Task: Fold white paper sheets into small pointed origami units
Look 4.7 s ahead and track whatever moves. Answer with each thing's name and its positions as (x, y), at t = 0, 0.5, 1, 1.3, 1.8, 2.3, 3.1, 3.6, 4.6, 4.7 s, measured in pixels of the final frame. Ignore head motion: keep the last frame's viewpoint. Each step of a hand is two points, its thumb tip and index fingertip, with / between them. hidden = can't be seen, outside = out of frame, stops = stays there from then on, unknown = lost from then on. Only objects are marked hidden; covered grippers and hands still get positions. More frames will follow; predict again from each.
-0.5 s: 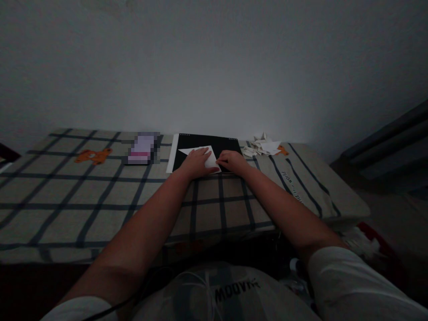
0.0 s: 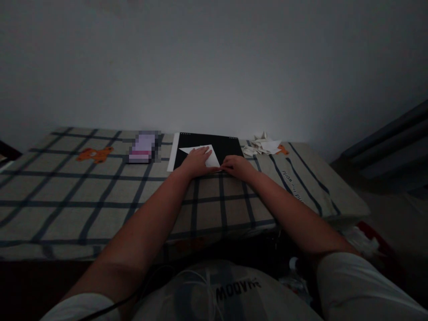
right hand: (223, 169)/(219, 170) (222, 167)/(219, 169) (217, 157)/(216, 159) (216, 151)/(214, 153) (213, 146)/(213, 148) (213, 143)/(213, 143) (219, 163)/(219, 164) (221, 165)/(219, 167) (224, 171)/(222, 174) (223, 172)/(223, 174)

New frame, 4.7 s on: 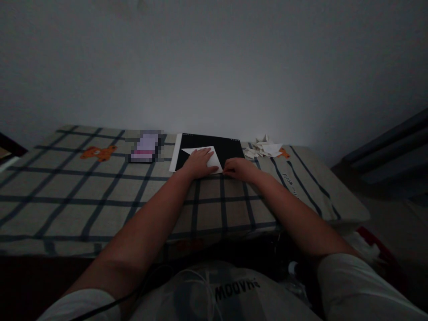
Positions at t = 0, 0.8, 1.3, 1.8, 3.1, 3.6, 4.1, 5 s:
left hand: (216, 168)/(213, 153) (199, 150)/(203, 141) (209, 157)/(207, 151) (216, 166)/(219, 161) (212, 161)/(214, 152) stops
right hand: (224, 173)/(224, 175) (211, 173)/(210, 167) (221, 159)/(225, 164) (226, 152)/(217, 141) (223, 156)/(218, 157) (225, 155)/(221, 156) (224, 155)/(220, 156) (222, 157)/(217, 154)

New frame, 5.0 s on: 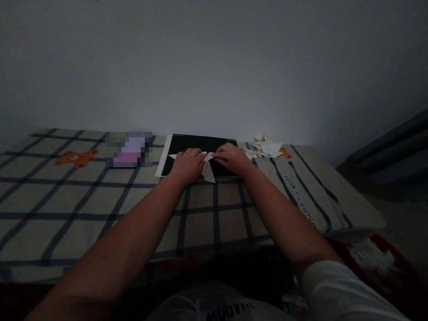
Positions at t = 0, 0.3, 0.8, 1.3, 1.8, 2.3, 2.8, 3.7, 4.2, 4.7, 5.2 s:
white triangular folded paper: (195, 162) (196, 161) (194, 161) (195, 160) (194, 160) (193, 159) (193, 158) (193, 156) stops
white rectangular paper strip: (209, 167) (208, 166) (210, 164) (211, 164) (208, 163) (209, 162) (207, 161) (209, 160) stops

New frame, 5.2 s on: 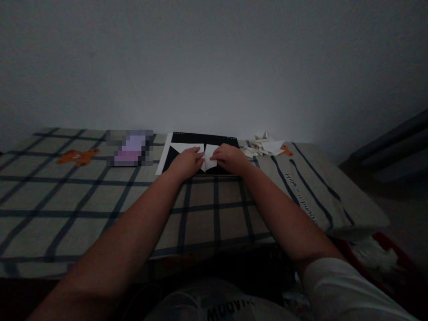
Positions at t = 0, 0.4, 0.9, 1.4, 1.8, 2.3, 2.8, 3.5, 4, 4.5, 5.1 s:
white rectangular paper strip: (211, 157) (211, 156) (210, 157) (210, 156) (210, 155) (211, 154) (211, 153) (213, 155) (215, 157) (221, 143) (206, 141)
left hand: (203, 159)/(204, 154) (203, 160)/(204, 154) (203, 159)/(204, 155) (203, 157)/(204, 155) (201, 159)/(204, 158) (202, 158)/(204, 157) (202, 159)/(204, 159) (203, 161)/(205, 158) (204, 164)/(205, 157) (207, 166)/(209, 157) (212, 151)/(210, 135)
right hand: (217, 160)/(210, 161) (217, 157)/(211, 157) (217, 159)/(213, 159) (218, 159)/(212, 160) (218, 159)/(211, 160) (217, 161)/(212, 160) (217, 161)/(214, 162) (219, 163)/(214, 164) (222, 166)/(216, 168) (226, 146)/(223, 146) (213, 152)/(212, 151)

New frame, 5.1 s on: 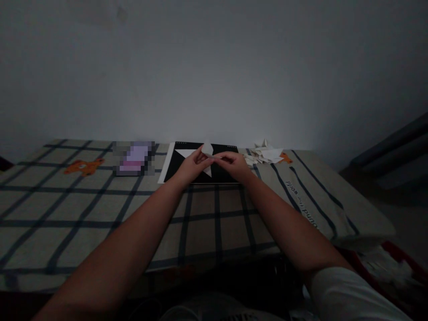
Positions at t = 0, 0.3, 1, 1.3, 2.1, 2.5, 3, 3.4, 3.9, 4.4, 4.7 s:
white rectangular paper strip: (207, 150) (210, 152) (208, 158) (209, 158) (209, 159) (211, 157) (211, 158) (212, 156) (214, 155) stops
left hand: (213, 159)/(211, 144) (210, 158)/(208, 148) (210, 160)/(207, 150) (210, 160)/(207, 151) (212, 161)/(208, 152) (207, 153)/(203, 154) (204, 151)/(203, 152) (207, 155)/(205, 155) (209, 159)/(205, 158) (209, 161)/(206, 158) (206, 153)/(206, 153)
right hand: (214, 161)/(213, 160) (216, 157)/(217, 163) (217, 158)/(216, 160) (217, 158)/(217, 164) (217, 158)/(217, 162) (219, 156)/(218, 158) (218, 157)/(218, 160) (219, 155)/(220, 157) stops

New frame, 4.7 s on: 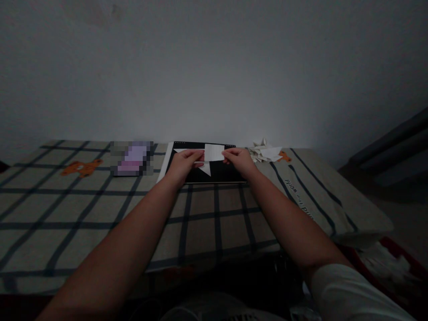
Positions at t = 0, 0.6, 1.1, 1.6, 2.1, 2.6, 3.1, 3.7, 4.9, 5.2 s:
white rectangular paper strip: (214, 152) (210, 157) (209, 161) (211, 160) stops
left hand: (204, 152)/(204, 153) (212, 161)/(209, 155) (213, 162)/(208, 160) (211, 157)/(208, 158) (212, 158)/(207, 159) (209, 157)/(205, 157) (213, 161)/(208, 161) (212, 164)/(207, 161) (212, 160)/(210, 159) (211, 159)/(207, 158)
right hand: (220, 152)/(221, 155) (214, 157)/(214, 161) (213, 160)/(212, 165) (214, 158)/(216, 165) (214, 159)/(215, 166) (213, 161)/(215, 167) (215, 158)/(216, 164) (215, 157)/(215, 163) (217, 158)/(214, 157) (215, 156)/(212, 154)

